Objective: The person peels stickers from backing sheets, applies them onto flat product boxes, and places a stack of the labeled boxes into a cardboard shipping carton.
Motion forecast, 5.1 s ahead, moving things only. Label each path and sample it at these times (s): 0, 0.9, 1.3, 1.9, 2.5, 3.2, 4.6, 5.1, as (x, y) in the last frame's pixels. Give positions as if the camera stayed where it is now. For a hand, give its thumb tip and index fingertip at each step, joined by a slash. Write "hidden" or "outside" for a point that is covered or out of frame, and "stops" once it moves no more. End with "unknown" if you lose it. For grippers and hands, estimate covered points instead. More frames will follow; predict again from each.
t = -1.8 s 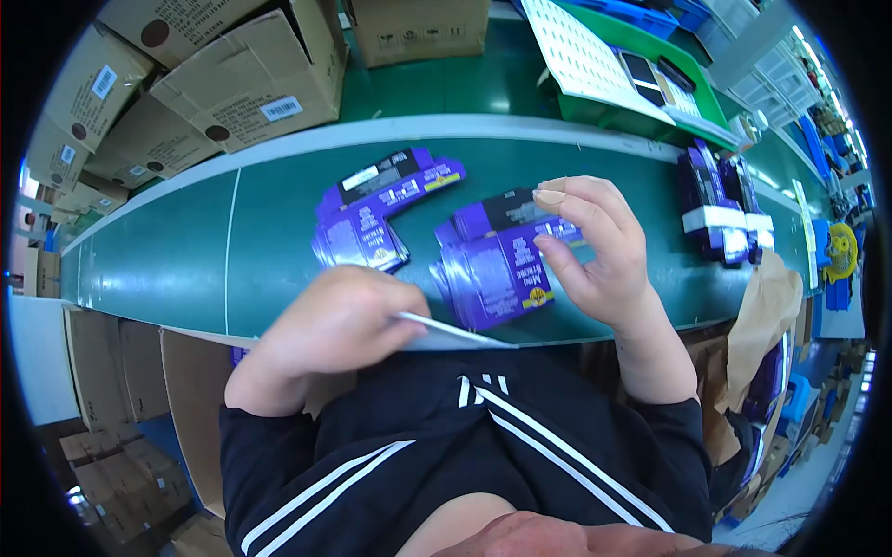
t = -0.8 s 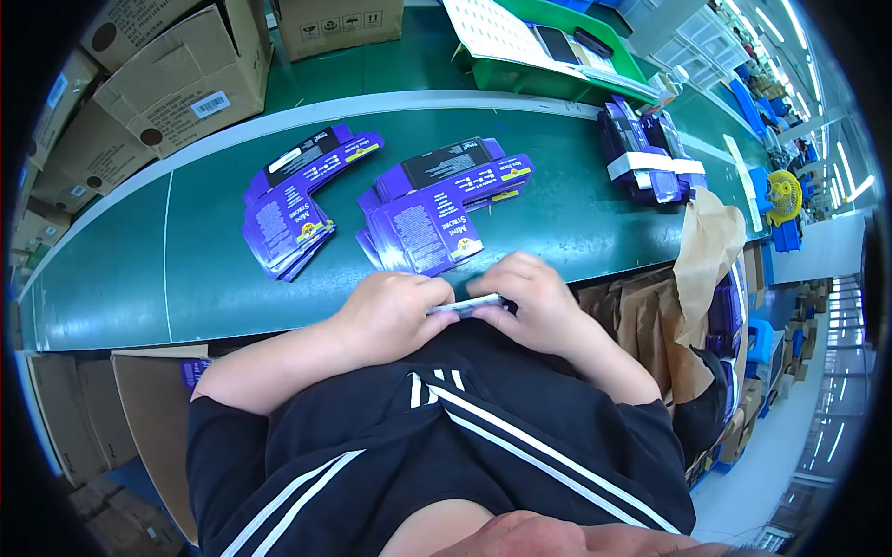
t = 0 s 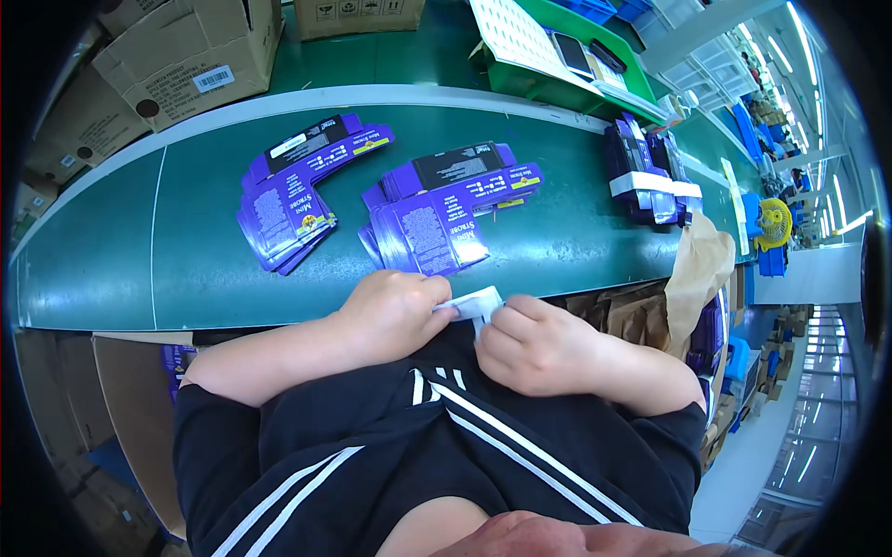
white sticker backing sheet: (453, 305) (419, 312) stops
flat purple product box: (439, 205) (439, 205) (439, 205) (439, 205) (427, 191) (294, 176) (294, 176) hidden
flat purple product box: hidden hidden hidden hidden (462, 235) (462, 235) (441, 203) (311, 181)
small white label sticker: (481, 323) (439, 171) (440, 171) (451, 165) (380, 152) (288, 143) (288, 143) hidden
small white label sticker: hidden (451, 120) (448, 122) (461, 110) (444, 94) (435, 181) (441, 168) (374, 158)
left hand: (447, 315)/(430, 308) (428, 224)/(411, 177) (427, 222)/(419, 175) (441, 203)/(440, 162) (438, 200)/(435, 117) (426, 242)/(426, 202) (437, 218)/(435, 162) (330, 180)/(321, 114)
right hand: (491, 346)/(490, 336) (456, 157)/(472, 123) (455, 159)/(469, 124) (468, 169)/(478, 118) (476, 176)/(467, 90) (452, 159)/(460, 173) (497, 202)/(476, 130) (493, 297)/(472, 257)

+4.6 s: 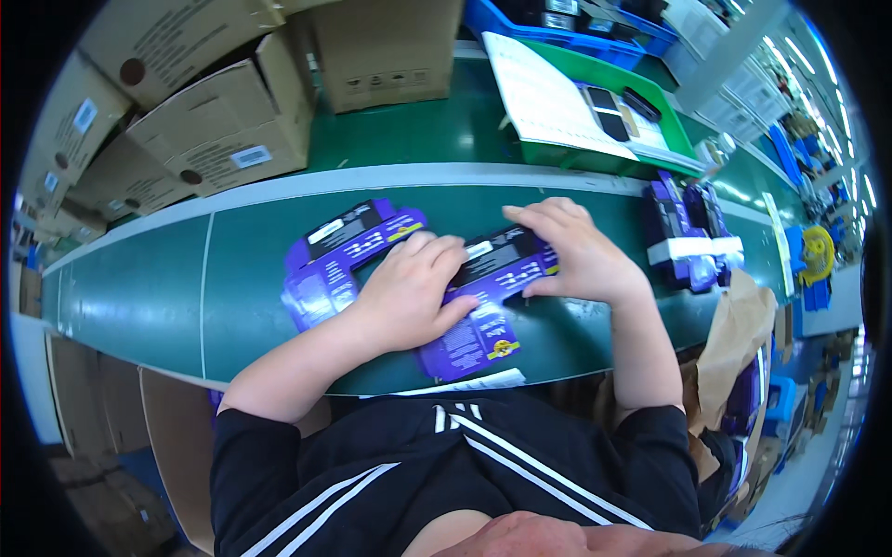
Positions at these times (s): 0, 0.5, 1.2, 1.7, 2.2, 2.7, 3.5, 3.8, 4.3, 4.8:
white sticker backing sheet: (453, 386) (453, 386) (460, 396) (471, 383) (459, 387) stops
flat purple product box: (474, 292) (350, 265) (329, 265) stops
small white label sticker: (477, 251) (410, 243) (315, 235) stops
small white label sticker: hidden hidden hidden (505, 427) (484, 256) (468, 262) (470, 261) (477, 254) (470, 263) (470, 263)
small white label sticker: hidden hidden hidden hidden (497, 210) (482, 222) (482, 226) (504, 212) (487, 223) (484, 231)
left hand: (470, 306)/(468, 250) (369, 265)/(356, 203) (439, 404)/(432, 399) (437, 401)/(429, 396) (460, 304)/(459, 277) (459, 315)/(458, 286) stops
right hand: (531, 287)/(507, 216) (519, 384)/(500, 349) (504, 395)/(493, 381) (527, 428)/(517, 419) (500, 244)/(512, 207) (484, 246)/(495, 216) (489, 253)/(495, 218) (490, 246)/(506, 207) (488, 254)/(498, 216) (490, 253)/(495, 218)

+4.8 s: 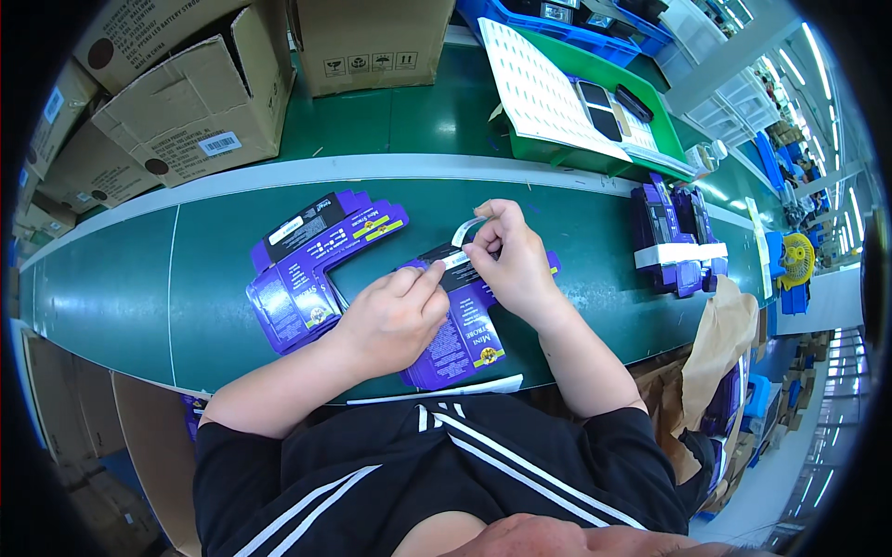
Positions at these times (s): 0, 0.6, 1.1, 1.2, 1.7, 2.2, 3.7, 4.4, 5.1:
flat purple product box: (456, 298) (461, 295) (422, 293) (358, 252) (299, 263) (299, 263) hidden hidden hidden
flat purple product box: hidden hidden (458, 301) (458, 301) (458, 301) (458, 301) (310, 260) (269, 259) (269, 259)
small white label sticker: (452, 260) (452, 258) (379, 246) (363, 244) (283, 232) (283, 232) hidden hidden hidden
small white label sticker: (467, 227) (475, 214) (457, 159) (553, 147) (459, 256) (451, 260) hidden (266, 222) (266, 222)
left hand: (438, 313)/(438, 292) (441, 321)/(442, 287) (440, 299)/(420, 207) (381, 269)/(361, 182) (439, 321)/(439, 284) (442, 324)/(439, 291) (328, 262)/(324, 198) (409, 403)/(400, 397) (450, 331)/(447, 290)
right hand: (472, 251)/(480, 214) (505, 287)/(495, 216) (490, 280)/(499, 183) (508, 247)/(536, 173) (469, 251)/(483, 229) (461, 258)/(478, 229) (499, 388)/(487, 361) (482, 397)/(479, 390) (473, 254)/(491, 215)

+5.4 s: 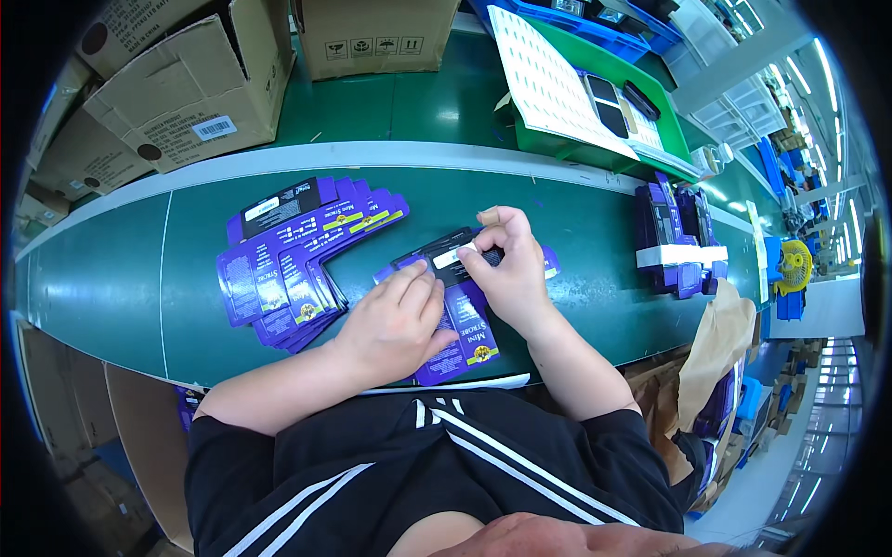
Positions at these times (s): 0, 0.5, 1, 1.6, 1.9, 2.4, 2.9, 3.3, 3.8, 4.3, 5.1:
flat purple product box: (454, 298) (454, 298) (458, 293) (290, 245) (309, 246) (264, 243) hidden hidden hidden hidden hidden
stack of flat purple boxes: (290, 265) (290, 265) (290, 265) (290, 265) (310, 261) (277, 245) (229, 277) (259, 228) (138, 395) (116, 428) (194, 393)
small white label sticker: (452, 256) (453, 257) (457, 250) (279, 182) (295, 202) (239, 223) hidden hidden hidden hidden hidden
left hand: (448, 331)/(442, 285) (446, 331)/(446, 284) (449, 316)/(453, 270) (305, 212)/(305, 182) (305, 210)/(295, 183) (257, 236)/(261, 201) (236, 312)/(194, 244) (190, 316)/(173, 267) (131, 418)/(140, 327) (128, 471)/(107, 376) (200, 363)/(191, 389)
right hand: (467, 252)/(483, 218) (470, 254)/(485, 223) (516, 292)/(502, 223) (503, 461)/(493, 499) (335, 336)/(345, 284) (314, 302)/(318, 261) (289, 305)/(261, 246) (284, 197)/(246, 174) (157, 355)/(124, 299) (121, 354)/(92, 357) (254, 324)/(227, 300)

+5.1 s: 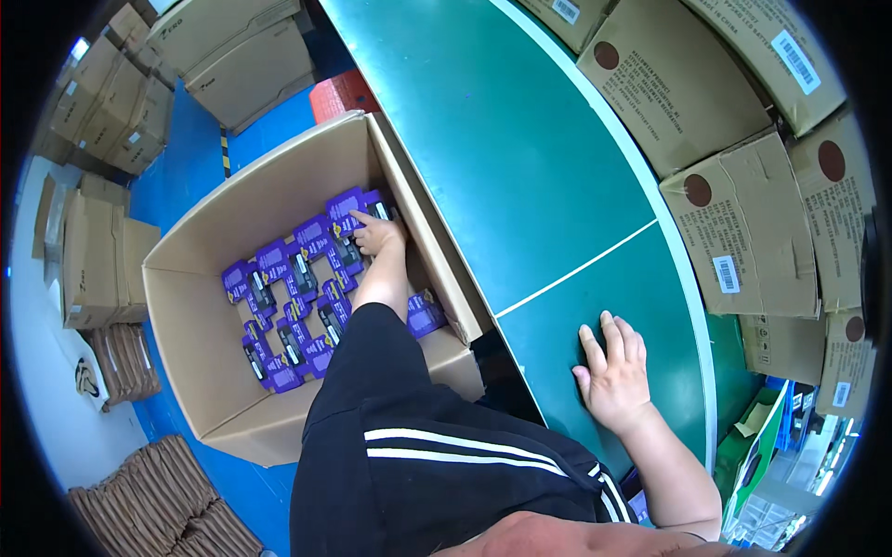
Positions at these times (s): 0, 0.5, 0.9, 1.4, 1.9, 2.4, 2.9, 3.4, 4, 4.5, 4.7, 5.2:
white sticker backing sheet: (555, 483) (555, 483) (555, 483) (555, 483) (555, 483) (555, 483) (555, 483) (555, 483) (555, 483) (569, 460) (572, 451) (617, 389)
stack of flat purple boxes: (357, 227) (376, 218) stops
left hand: (389, 218)/(352, 214) (387, 224)/(377, 233) (381, 226)/(381, 236) (351, 222)/(341, 229) (358, 234)/(345, 227) (364, 254)/(340, 233) (356, 245)/(344, 225) (384, 231)/(385, 249) (355, 202)/(344, 188) (569, 484)/(597, 470) (575, 474)/(590, 465) (599, 469)/(615, 470)

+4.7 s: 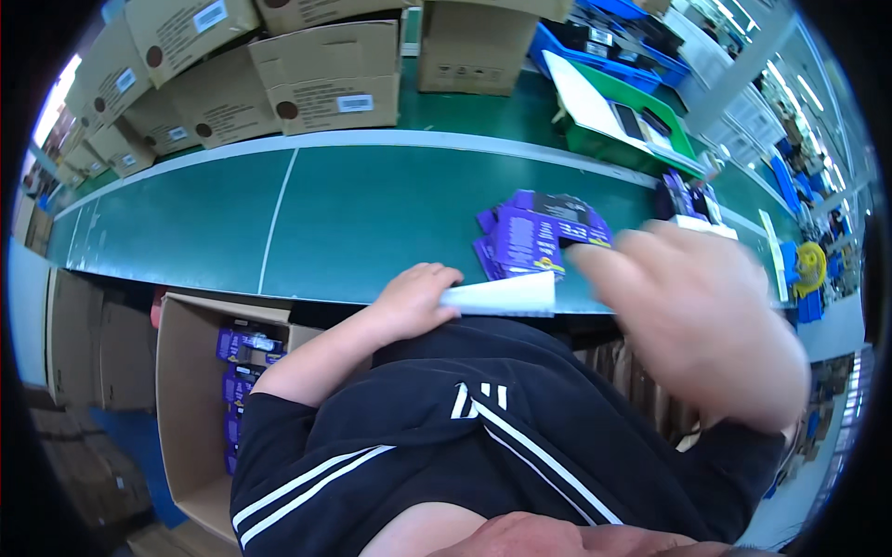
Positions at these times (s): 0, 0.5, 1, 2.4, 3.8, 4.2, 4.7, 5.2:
white sticker backing sheet: (488, 295) (420, 258) (417, 263) (387, 259) (345, 268) (337, 261) (339, 265) (391, 280)
left hand: (453, 302)/(455, 285) (383, 279)/(382, 265) (394, 279)/(384, 276) (376, 271)/(370, 256) (348, 276)/(342, 262) (335, 282)/(329, 271) (313, 279)/(311, 267) (314, 280)/(310, 248)
right hand: (614, 301)/(603, 255) (465, 264)/(457, 255) (447, 270)/(451, 265) (402, 261)/(411, 252) (369, 265)/(381, 258) (366, 273)/(375, 263) (368, 272)/(370, 256) (431, 250)/(410, 237)

